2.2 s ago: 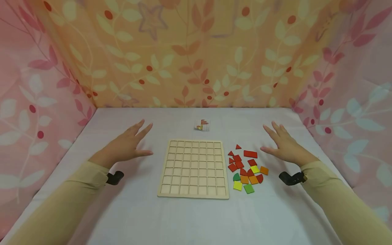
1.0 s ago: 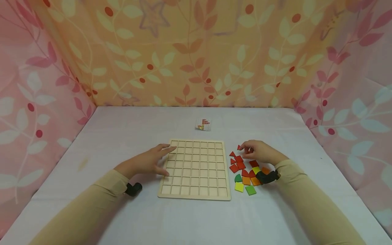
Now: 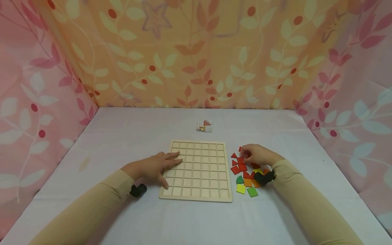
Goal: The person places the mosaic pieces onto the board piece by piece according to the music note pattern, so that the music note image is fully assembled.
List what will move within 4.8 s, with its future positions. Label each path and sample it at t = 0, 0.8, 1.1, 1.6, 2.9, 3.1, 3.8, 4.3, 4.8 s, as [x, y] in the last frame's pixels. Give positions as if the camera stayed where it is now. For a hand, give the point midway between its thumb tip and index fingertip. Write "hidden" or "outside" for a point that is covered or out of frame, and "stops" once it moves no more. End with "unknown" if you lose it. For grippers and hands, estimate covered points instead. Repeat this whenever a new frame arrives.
red square tile: [241, 161] [240, 155] [229, 147] [208, 146] [197, 146] stops
right hand: [242, 161] [241, 156] [231, 147] [209, 145] [199, 145] [204, 142] [229, 141] [241, 153] [243, 168]

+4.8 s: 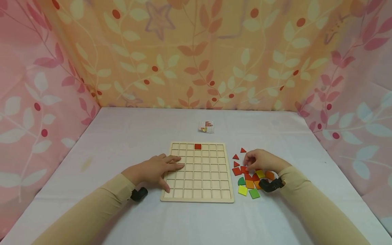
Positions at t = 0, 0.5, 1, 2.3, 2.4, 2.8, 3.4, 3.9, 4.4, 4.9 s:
red square tile: [244, 169] [244, 169] [245, 170] [211, 143] [209, 144] [207, 145] [207, 145] [230, 154] stops
right hand: [245, 169] [244, 171] [245, 171] [212, 143] [210, 143] [208, 144] [207, 144] [230, 153] [235, 162] [239, 166]

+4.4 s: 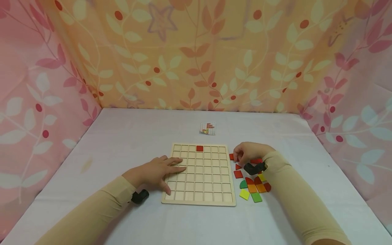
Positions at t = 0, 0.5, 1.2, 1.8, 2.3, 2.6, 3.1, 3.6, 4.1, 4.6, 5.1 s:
red triangle tile: [238, 167] [239, 167] [241, 168] [225, 149] [212, 147] [208, 148] stops
right hand: [237, 164] [241, 169] [241, 171] [225, 151] [212, 147] [207, 148] [208, 150] [206, 149] [217, 147] [231, 152] [234, 158]

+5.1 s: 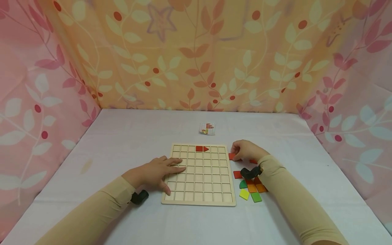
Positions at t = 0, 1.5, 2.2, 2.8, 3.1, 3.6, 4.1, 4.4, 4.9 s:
red square tile: [232, 157] [202, 153] [199, 155] stops
right hand: [233, 158] [203, 151] [200, 154] [200, 155] [203, 153] [222, 149] [240, 154] [242, 157] [244, 165]

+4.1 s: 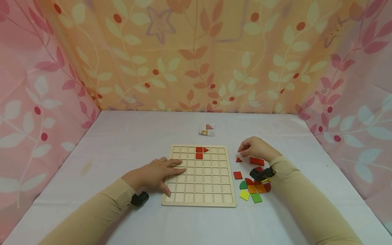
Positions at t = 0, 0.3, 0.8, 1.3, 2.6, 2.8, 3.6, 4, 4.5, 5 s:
red square tile: [238, 176] [238, 176] [238, 176] [238, 176] [224, 157] [217, 153] [207, 156] stops
right hand: [239, 154] [242, 158] [244, 166] [240, 176] [224, 156] [218, 153] [207, 154] [207, 155] [208, 155] [219, 150]

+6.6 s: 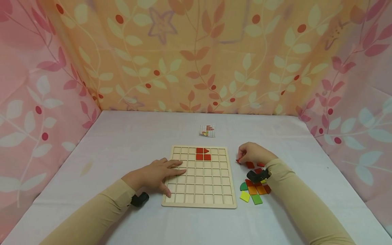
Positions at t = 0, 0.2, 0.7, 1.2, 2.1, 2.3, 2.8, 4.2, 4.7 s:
red triangle tile: [238, 161] [235, 158] [221, 155] [216, 157] stops
red square tile: [250, 165] [250, 165] [250, 165] [250, 165] [250, 165] [250, 165] [250, 165] [249, 164] [233, 155]
right hand: [239, 162] [236, 159] [221, 156] [215, 157] [215, 159] [215, 158] [233, 153] [248, 163] [233, 156]

